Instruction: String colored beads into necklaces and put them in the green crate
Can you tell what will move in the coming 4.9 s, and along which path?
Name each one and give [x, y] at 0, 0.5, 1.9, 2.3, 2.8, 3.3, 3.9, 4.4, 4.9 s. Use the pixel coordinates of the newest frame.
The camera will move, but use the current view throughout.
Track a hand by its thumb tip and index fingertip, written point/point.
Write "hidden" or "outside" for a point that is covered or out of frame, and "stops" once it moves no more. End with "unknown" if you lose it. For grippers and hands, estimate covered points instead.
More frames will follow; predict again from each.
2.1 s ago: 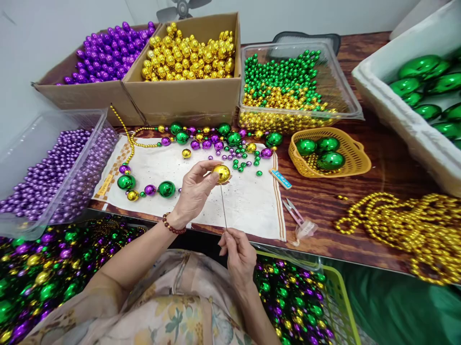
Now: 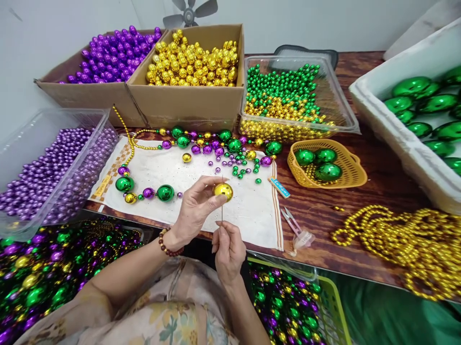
long threaded beading needle: [222, 215] [225, 209] [239, 207] [237, 208] [235, 207] [234, 206] [241, 196] [245, 197] [232, 203]
medium gold bead: [223, 193] [228, 197] [243, 223] [242, 223] [239, 222] [239, 220] [242, 213] [246, 217] [235, 223]
small green bead: hidden hidden [228, 176] [227, 176] [224, 176] [226, 179] [241, 202] [246, 207] [234, 214]
medium purple bead: [207, 149] [207, 149] [207, 149] [207, 149] [207, 149] [207, 149] [218, 160] [232, 172] [228, 174]
left hand: [226, 196]/[223, 182] [237, 201]/[231, 191] [229, 175]/[232, 172] [228, 175]/[231, 170] [226, 173]/[229, 172] [230, 178]/[233, 173] [213, 153]/[211, 144] [230, 178]/[230, 164] [225, 178]/[225, 164]
right hand: [222, 229]/[214, 223] [226, 217]/[224, 215] [248, 234]/[245, 243] [247, 234]/[245, 242] [245, 233]/[242, 242] [244, 231]/[241, 238] [245, 222]/[242, 229] [247, 227]/[244, 234] [238, 234]/[234, 238]

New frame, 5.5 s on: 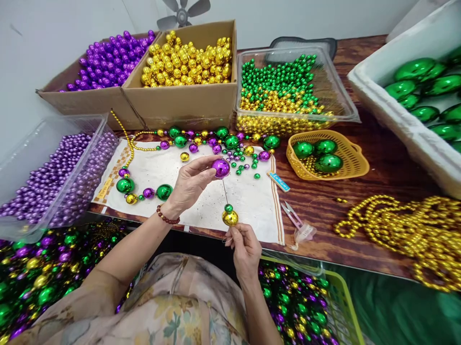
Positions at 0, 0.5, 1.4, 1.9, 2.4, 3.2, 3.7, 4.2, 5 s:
long threaded beading needle: [226, 197] [225, 198] [223, 198] [224, 198] [226, 198] [223, 200] [222, 197] [229, 189] [285, 187]
medium gold bead: [230, 218] [229, 218] [227, 218] [227, 216] [228, 215] [227, 217] [224, 206] [225, 199] [220, 197]
small green bead: [228, 208] [227, 208] [225, 209] [226, 208] [227, 206] [225, 207] [222, 194] [229, 187] [231, 195]
medium purple bead: [220, 169] [220, 166] [216, 166] [220, 170] [224, 179] [219, 181] [218, 179] [234, 176] [245, 193]
left hand: [217, 170]/[219, 157] [215, 166]/[219, 155] [209, 164]/[215, 155] [215, 170]/[220, 159] [220, 181]/[222, 166] [218, 187]/[218, 171] [219, 183]/[218, 170] [234, 167]/[237, 168] [255, 188]/[253, 194]
right hand: [233, 228]/[230, 233] [232, 227]/[228, 232] [230, 227]/[226, 232] [230, 225]/[226, 231] [231, 224]/[226, 229] [230, 223]/[224, 229] [228, 217]/[224, 221] [229, 204]/[230, 206] [274, 183]/[273, 189]

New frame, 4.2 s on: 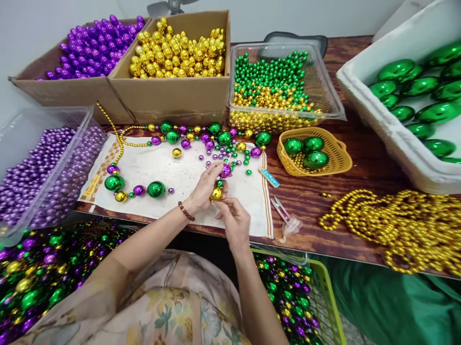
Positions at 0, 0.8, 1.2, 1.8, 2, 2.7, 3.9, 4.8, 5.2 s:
long threaded beading needle: [221, 185] [275, 182] [369, 196] [353, 189] [348, 186] [280, 201] [260, 199] [279, 207] [261, 197]
medium gold bead: [217, 195] [212, 193] [194, 192] [177, 191] stops
small green bead: [220, 183] [223, 191] [203, 188] [185, 185] stops
medium purple bead: [225, 172] [236, 188] [209, 176] [193, 182] stops
small gold bead: hidden hidden hidden hidden hidden hidden [266, 169] [275, 214] [253, 213]
large green bead: [293, 147] [293, 147] [293, 147] [293, 147] [293, 147] [293, 147] [293, 147] [318, 144] [254, 173]
left hand: [226, 163]/[229, 164] [246, 183]/[244, 189] [213, 184]/[213, 182] [209, 173]/[212, 164] [255, 121]/[258, 122] [262, 93]/[266, 95] [269, 160]/[267, 160] [316, 156]/[327, 136] [254, 181]/[260, 157]
right hand: [221, 199]/[221, 201] [265, 179]/[263, 184] [334, 194]/[335, 202] unknown

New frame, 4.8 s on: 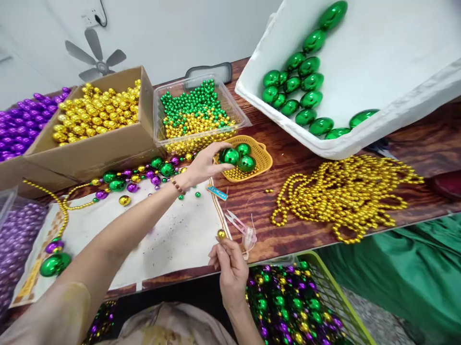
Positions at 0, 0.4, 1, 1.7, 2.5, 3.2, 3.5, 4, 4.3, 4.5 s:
long threaded beading needle: [223, 225] [203, 222] [184, 233] [195, 220] [173, 232] [174, 237] [170, 236] [174, 232] [181, 218] [180, 215]
small gold bead: [221, 234] [199, 242] [185, 251] [197, 217] [179, 255] [179, 252] [174, 248] [175, 243] [186, 236] [187, 237]
large green bead: [230, 157] [177, 206] [156, 217] [175, 236] [153, 202] [148, 211] [146, 218] [160, 223] [183, 222] [183, 222]
left hand: [233, 168]/[235, 149] [178, 215]/[177, 189] [150, 223]/[155, 203] [171, 238]/[174, 228] [135, 191]/[156, 193] [135, 204]/[148, 197] [133, 214]/[146, 203] [155, 221]/[163, 211] [159, 206]/[167, 201] [150, 196]/[155, 194]
right hand: [220, 247]/[215, 243] [197, 253]/[196, 250] [182, 259]/[184, 259] [190, 222]/[195, 224] [182, 266]/[178, 267] [181, 261]/[177, 262] [177, 256]/[173, 258] [174, 251]/[177, 248] [182, 243]/[188, 246] [184, 242]/[188, 245]

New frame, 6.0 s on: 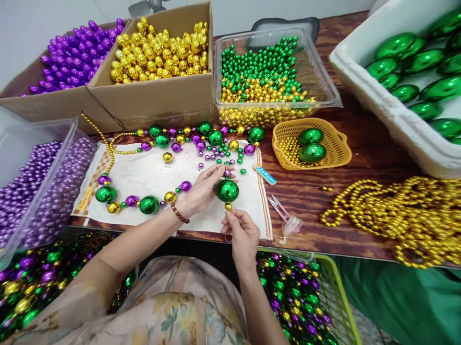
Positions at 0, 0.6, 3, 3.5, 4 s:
long threaded beading needle: [228, 188] [300, 204] hidden [282, 189] [254, 207]
small gold bead: [228, 206] hidden [203, 197] [203, 197] hidden
large green bead: [227, 190] [240, 215] [217, 196] stops
small light purple bead: [227, 173] hidden [234, 201] stops
medium gold bead: [168, 157] [168, 157] [166, 158] [184, 157] [235, 179]
left hand: [231, 166]/[234, 170] [263, 211]/[263, 218] [172, 152]/[167, 149] [190, 161]/[188, 152] [238, 179]/[239, 165]
right hand: [228, 211]/[226, 216] [305, 199]/[300, 202] unknown

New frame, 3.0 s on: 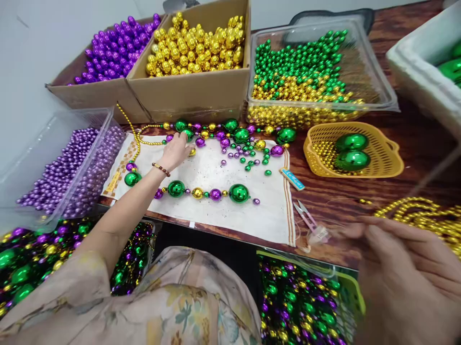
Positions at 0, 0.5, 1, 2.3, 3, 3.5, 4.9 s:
long threaded beading needle: hidden [317, 195] [281, 210] [276, 218] [301, 209] [288, 209] [291, 202]
medium gold bead: [192, 151] [217, 152] [282, 179] [299, 201] [312, 227] [301, 231] [298, 219]
small green bead: [268, 172] [268, 172] [268, 172] [268, 172] [276, 174] [285, 176] [301, 194]
left hand: [196, 147]/[191, 143] [217, 156]/[215, 147] [271, 178]/[271, 165] [291, 201]/[292, 191] [276, 172]/[281, 174] [287, 173]/[288, 171] [306, 196]/[305, 187]

